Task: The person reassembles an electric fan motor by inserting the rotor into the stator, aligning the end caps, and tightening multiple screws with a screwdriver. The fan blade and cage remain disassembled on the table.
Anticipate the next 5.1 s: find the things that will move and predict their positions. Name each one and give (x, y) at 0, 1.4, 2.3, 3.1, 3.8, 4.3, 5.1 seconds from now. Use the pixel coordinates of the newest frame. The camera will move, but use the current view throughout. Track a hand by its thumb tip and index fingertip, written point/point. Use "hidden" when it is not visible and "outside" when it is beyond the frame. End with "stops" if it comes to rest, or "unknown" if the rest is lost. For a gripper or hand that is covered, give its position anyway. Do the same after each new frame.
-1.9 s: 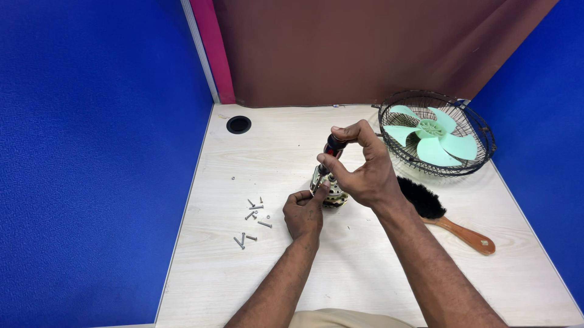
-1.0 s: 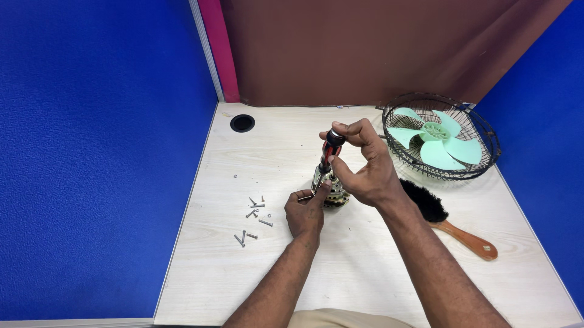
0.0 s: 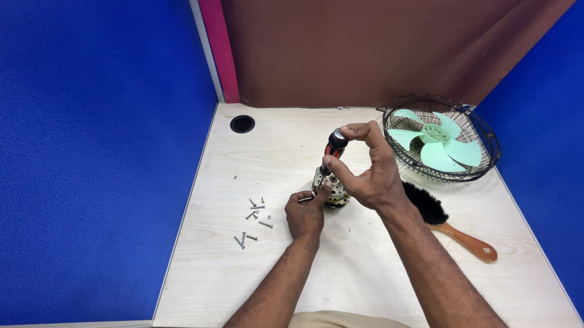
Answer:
right hand: (330, 160)/(343, 139) (321, 166)/(327, 123) (336, 159)/(326, 121) (328, 163)/(326, 129) (333, 163)/(325, 127) (338, 167)/(326, 133) (335, 161)/(332, 130)

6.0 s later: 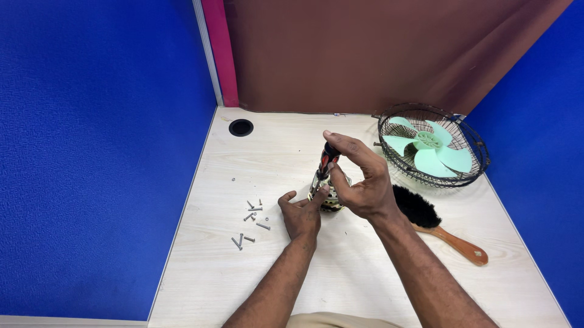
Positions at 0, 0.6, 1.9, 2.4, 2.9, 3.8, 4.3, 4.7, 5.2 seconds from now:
left hand: (328, 189)/(294, 195) (329, 189)/(296, 195) (329, 189)/(301, 197) (330, 189)/(301, 196) (329, 189)/(299, 198) (329, 188)/(299, 197) (325, 191)/(298, 193) (327, 195)/(303, 196) (316, 203)/(300, 196)
right hand: (336, 168)/(326, 136) (336, 168)/(326, 131) (339, 166)/(335, 127) (341, 165)/(335, 128) (322, 163)/(325, 139) (326, 163)/(331, 134) (336, 162)/(332, 128) (330, 159)/(335, 131) (327, 161)/(335, 136)

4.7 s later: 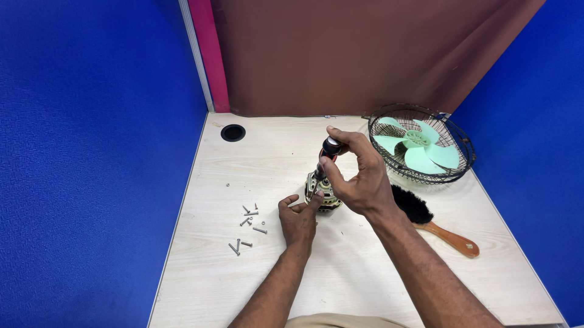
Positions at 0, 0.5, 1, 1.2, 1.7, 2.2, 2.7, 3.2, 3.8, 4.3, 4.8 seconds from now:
red and black screwdriver: (324, 161) (322, 162) (322, 163) (322, 162) (325, 162) (323, 162) (314, 169) (328, 162) (346, 153) stops
small metal nut: (227, 185) (227, 185) (227, 185) (227, 185) (227, 185) (227, 185) (227, 185) (227, 185) hidden hidden (251, 181)
left hand: (321, 196)/(298, 198) (312, 205)/(295, 198) (319, 203)/(299, 194) (329, 201)/(303, 192) (330, 198)/(309, 194) (330, 200)/(307, 196) (330, 202)/(305, 195) (325, 216)/(310, 207) (249, 187)/(241, 170) (245, 193)/(238, 185) (251, 185)/(250, 180)
right hand: (324, 161)/(328, 133) (321, 162)/(328, 138) (331, 165)/(323, 133) (324, 163)/(322, 135) (329, 165)/(329, 140) (325, 167)/(330, 141) (309, 171)/(321, 151) (326, 165)/(334, 136) (347, 148)/(365, 123) (348, 146)/(367, 122) (350, 145)/(371, 120)

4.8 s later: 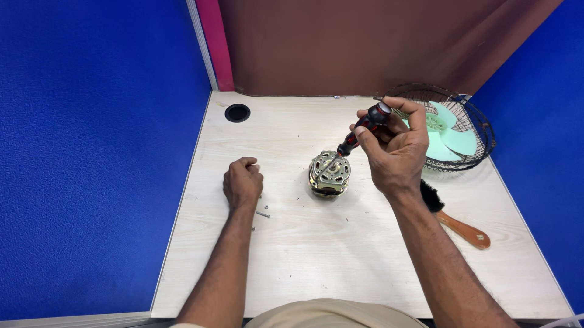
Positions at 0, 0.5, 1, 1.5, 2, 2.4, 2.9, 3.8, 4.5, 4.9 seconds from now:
red and black screwdriver: (357, 136) (353, 136) (338, 149) (342, 147) (344, 146) (346, 144) (353, 138) (352, 138) (339, 145) (337, 146)
small metal nut: (255, 164) (311, 188) hidden hidden hidden hidden hidden hidden hidden hidden
small metal nut: (266, 207) (266, 207) (266, 207) (266, 207) (266, 207) (266, 207) (266, 207) hidden hidden (305, 189)
left hand: (255, 169)/(254, 164) (307, 184)/(307, 185) (301, 195)/(296, 191) (252, 194)/(246, 187) (260, 202)/(257, 199) (285, 181)/(283, 179) (311, 177)/(310, 174) (311, 204)/(299, 180) (303, 203)/(292, 199) (303, 190)/(300, 194)
right hand: (361, 129)/(384, 103) (354, 135)/(376, 108) (335, 149)/(353, 121) (339, 147)/(357, 121) (343, 144)/(362, 118) (347, 142)/(366, 116) (354, 137)/(376, 109) (353, 136)/(375, 109) (334, 147)/(354, 120) (333, 148)/(352, 120)

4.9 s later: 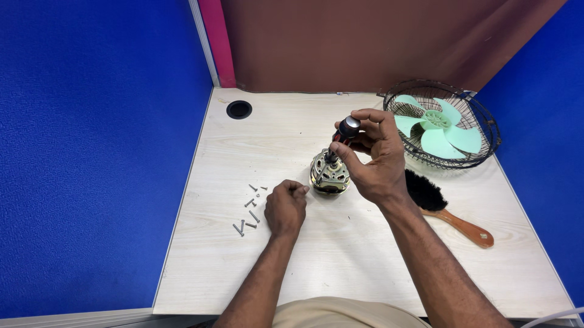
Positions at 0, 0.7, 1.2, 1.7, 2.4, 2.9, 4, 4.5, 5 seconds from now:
left hand: (305, 188)/(302, 192) (312, 195)/(315, 194) (311, 193)/(316, 190) (312, 194)/(316, 191) (315, 194)/(314, 189) (309, 189)/(311, 184) (312, 189)/(312, 184) (308, 184)/(312, 181) (309, 183)/(312, 182)

